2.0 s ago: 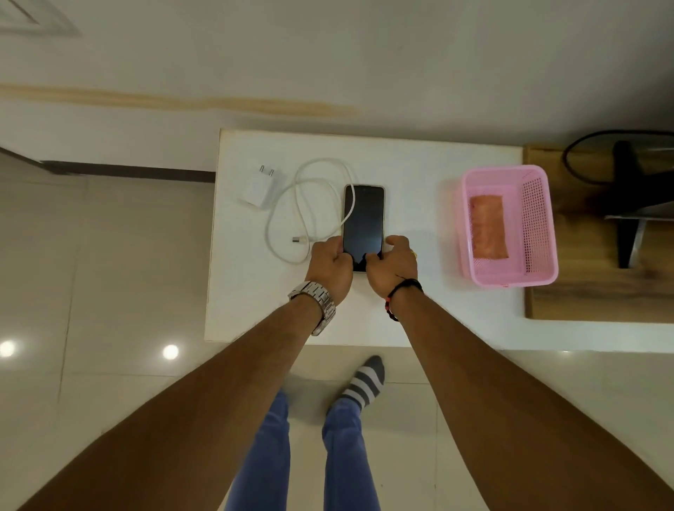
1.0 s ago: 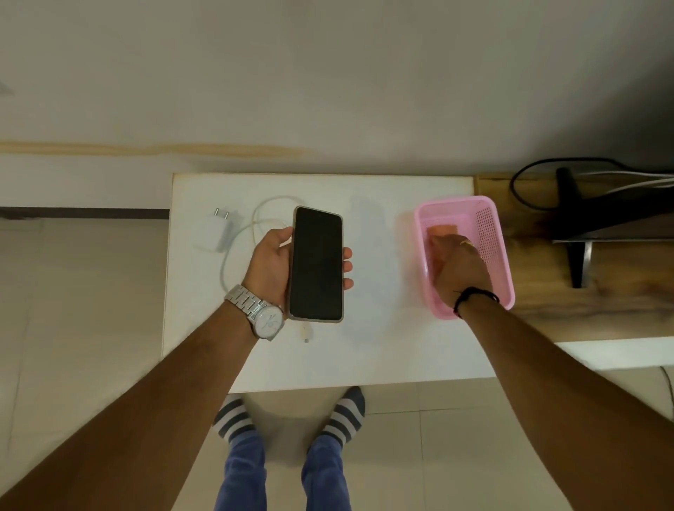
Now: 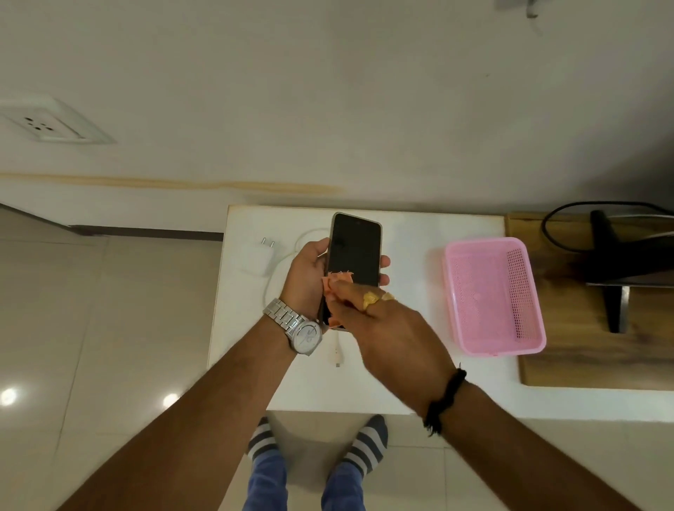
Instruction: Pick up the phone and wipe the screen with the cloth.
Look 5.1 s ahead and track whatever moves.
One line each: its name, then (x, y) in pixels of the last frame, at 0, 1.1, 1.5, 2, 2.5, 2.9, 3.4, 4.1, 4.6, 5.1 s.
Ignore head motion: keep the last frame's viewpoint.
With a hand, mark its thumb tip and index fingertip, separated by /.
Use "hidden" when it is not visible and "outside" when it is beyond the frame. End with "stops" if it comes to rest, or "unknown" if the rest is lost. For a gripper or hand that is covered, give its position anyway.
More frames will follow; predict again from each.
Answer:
black smartphone: (353, 266) (349, 250) (344, 254) (336, 273) (327, 259) (317, 248) (319, 244) (334, 225) (336, 278) (315, 263)
orange cloth: (336, 282) (313, 269) (314, 275) (333, 238) (309, 301) (334, 303) (297, 318) (299, 282) (333, 215) (322, 276)
left hand: (330, 244)/(370, 249) (327, 234)/(360, 243) (317, 244)/(348, 256) (319, 237)/(347, 251) (296, 231)/(346, 232) (284, 218)/(336, 216) (282, 216)/(338, 213) (304, 222)/(349, 226) (315, 243)/(351, 254) (298, 227)/(335, 234)
right hand: (346, 324)/(327, 296) (330, 302)/(311, 281) (330, 302)/(314, 283) (347, 239)/(338, 235) (322, 326)/(310, 305) (339, 310)/(341, 292) (306, 317)/(295, 292) (308, 274)/(312, 264) (349, 202)/(351, 192) (334, 273)/(332, 263)

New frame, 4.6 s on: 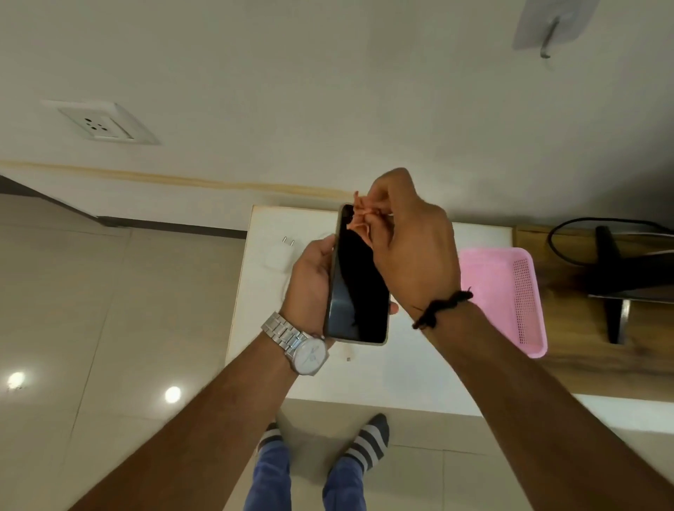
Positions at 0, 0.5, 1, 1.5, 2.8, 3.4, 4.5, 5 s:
black smartphone: (359, 275) (340, 261) (348, 268) (359, 267) (357, 299) (357, 278) (354, 227) (337, 244)
orange cloth: (362, 218) (352, 270) (360, 261) (359, 236) (343, 221) (369, 236) (342, 254) (334, 319)
left hand: (341, 243)/(375, 254) (327, 227)/(359, 236) (337, 234)/(376, 244) (344, 232)/(374, 243) (354, 244)/(380, 254) (340, 241)/(371, 259) (333, 219)/(367, 231) (304, 216)/(358, 219)
right hand: (376, 207)/(378, 199) (362, 269)/(360, 259) (373, 257)/(372, 248) (375, 234)/(373, 226) (362, 222)/(357, 209) (380, 232)/(383, 227) (354, 254)/(356, 248) (345, 310)/(346, 302)

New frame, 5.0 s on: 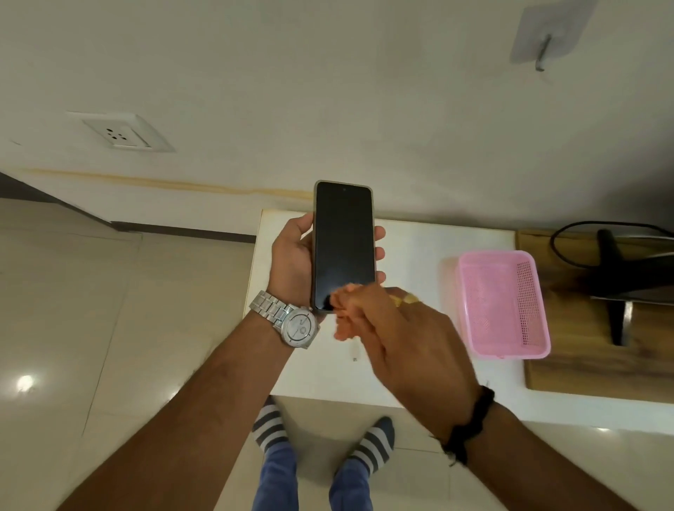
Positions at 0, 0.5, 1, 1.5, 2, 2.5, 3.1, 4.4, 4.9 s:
black smartphone: (344, 245) (361, 254) (363, 281) (367, 271) (370, 237) (371, 281) (372, 279) (369, 248) (374, 264)
orange cloth: (343, 314) (347, 298) (356, 248) (387, 238) (355, 274) (369, 236) (370, 217) (350, 285) (389, 266)
left hand: (314, 219)/(364, 221) (337, 231)/(382, 239) (353, 243)/(375, 261) (345, 238)/(379, 250) (355, 231)/(372, 248) (362, 247)/(387, 260) (365, 237)/(390, 248) (343, 223)/(384, 232) (358, 231)/(391, 243)
right hand: (354, 305)/(354, 299) (355, 297)/(360, 291) (367, 241)/(372, 237) (397, 231)/(404, 231) (363, 270)/(364, 269) (380, 233)/(381, 227) (384, 218)/(384, 208) (358, 281)/(358, 277) (394, 262)/(401, 259)

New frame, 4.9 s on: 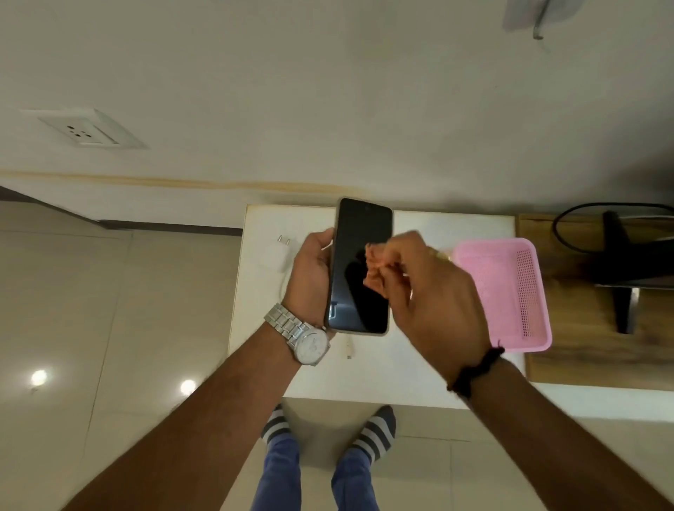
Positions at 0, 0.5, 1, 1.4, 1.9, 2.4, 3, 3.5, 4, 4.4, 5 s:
black smartphone: (359, 267) (367, 285) (369, 293) (368, 298) (354, 300) (353, 271) (357, 296) (359, 280) (353, 264) (356, 264) (362, 270)
orange cloth: (374, 269) (385, 241) (372, 244) (365, 237) (342, 279) (350, 293) (350, 277) (353, 310) (352, 331) (338, 331) (340, 306)
left hand: (340, 231)/(377, 243) (350, 248)/(390, 265) (361, 253)/(390, 269) (359, 260)/(385, 276) (349, 247)/(369, 262) (340, 250)/(377, 259) (346, 251)/(387, 265) (338, 252)/(385, 262) (323, 235)/(374, 240) (328, 234)/(377, 241) (339, 240)/(385, 248)
right hand: (380, 265)/(387, 261) (397, 230)/(402, 228) (386, 241)/(386, 237) (381, 234)/(381, 228) (364, 287)/(337, 271) (367, 310)/(350, 291) (365, 289)/(351, 271) (371, 334)/(358, 308) (363, 344)/(349, 324) (363, 344)/(335, 334) (356, 336)/(344, 310)

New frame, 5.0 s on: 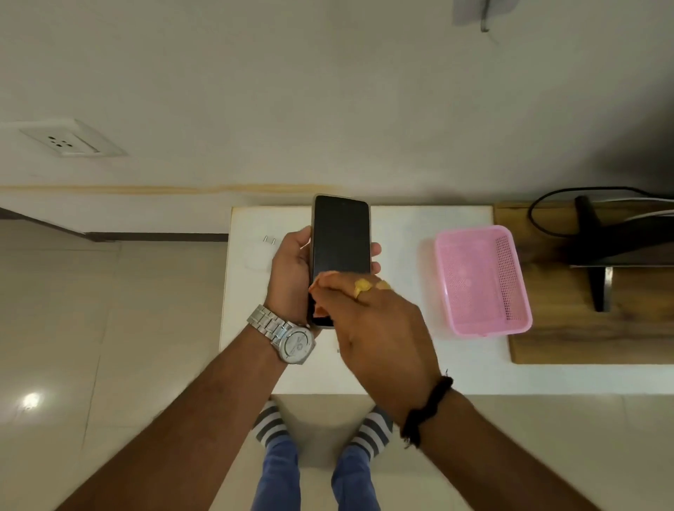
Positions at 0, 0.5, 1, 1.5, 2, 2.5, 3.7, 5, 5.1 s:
black smartphone: (340, 259) (359, 290) (360, 287) (365, 288) (358, 276) (353, 267) (357, 271) (362, 291) (367, 292)
orange cloth: (319, 294) (355, 242) (364, 264) (373, 236) (367, 267) (339, 306) (376, 296) (406, 312) (403, 314)
left hand: (316, 231)/(362, 238) (345, 253)/(370, 266) (344, 253)/(374, 264) (348, 256)/(374, 273) (350, 246)/(363, 254) (338, 243)/(370, 249) (340, 242)/(375, 246) (365, 281)/(361, 283) (369, 282)/(364, 285)
right hand: (336, 322)/(323, 298) (368, 246)/(354, 234) (377, 271)/(362, 259) (388, 235)/(373, 226) (386, 274)/(367, 266) (350, 304)/(339, 296) (383, 312)/(378, 293) (414, 303)/(411, 291) (412, 305)/(409, 294)

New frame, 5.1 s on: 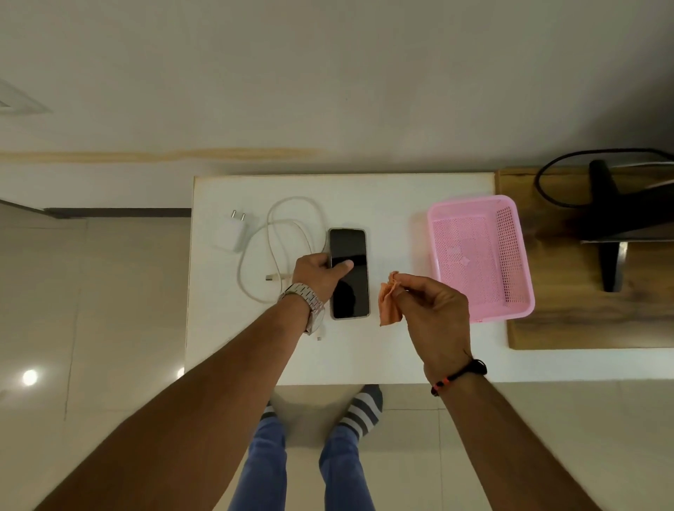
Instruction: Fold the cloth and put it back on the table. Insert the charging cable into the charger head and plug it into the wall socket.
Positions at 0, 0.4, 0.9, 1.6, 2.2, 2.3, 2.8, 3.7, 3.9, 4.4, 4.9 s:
orange cloth: (389, 301) (382, 304) (382, 274) (389, 280) (402, 275) (400, 272) (396, 253) (373, 267) stops
white charger head: (231, 232) (231, 232) (231, 232) (231, 232) (231, 232) (231, 232) (231, 232) (236, 230) (228, 229) (199, 237) (193, 226)
white charging cable: (274, 245) (274, 245) (274, 245) (274, 245) (274, 245) (274, 245) (274, 245) (274, 245) (274, 245) (266, 248) (234, 264)
left hand: (351, 263)/(347, 266) (351, 259)/(319, 280) (375, 263)/(366, 262) (391, 253)/(381, 254) (400, 243)/(413, 244) (402, 244)/(413, 242) (382, 232)/(391, 227) (232, 221)/(226, 224) (232, 219)/(226, 226) (190, 226)/(190, 230) (179, 213)/(189, 218)
right hand: (398, 291)/(395, 277) (390, 296)/(389, 282) (395, 267)/(380, 263) (406, 298)/(403, 292) (403, 292)/(398, 288) (405, 288)/(398, 281) (391, 270)/(389, 265) (247, 242)/(238, 244) (241, 232)/(233, 225) (289, 285)/(284, 270) (267, 244)/(272, 250)

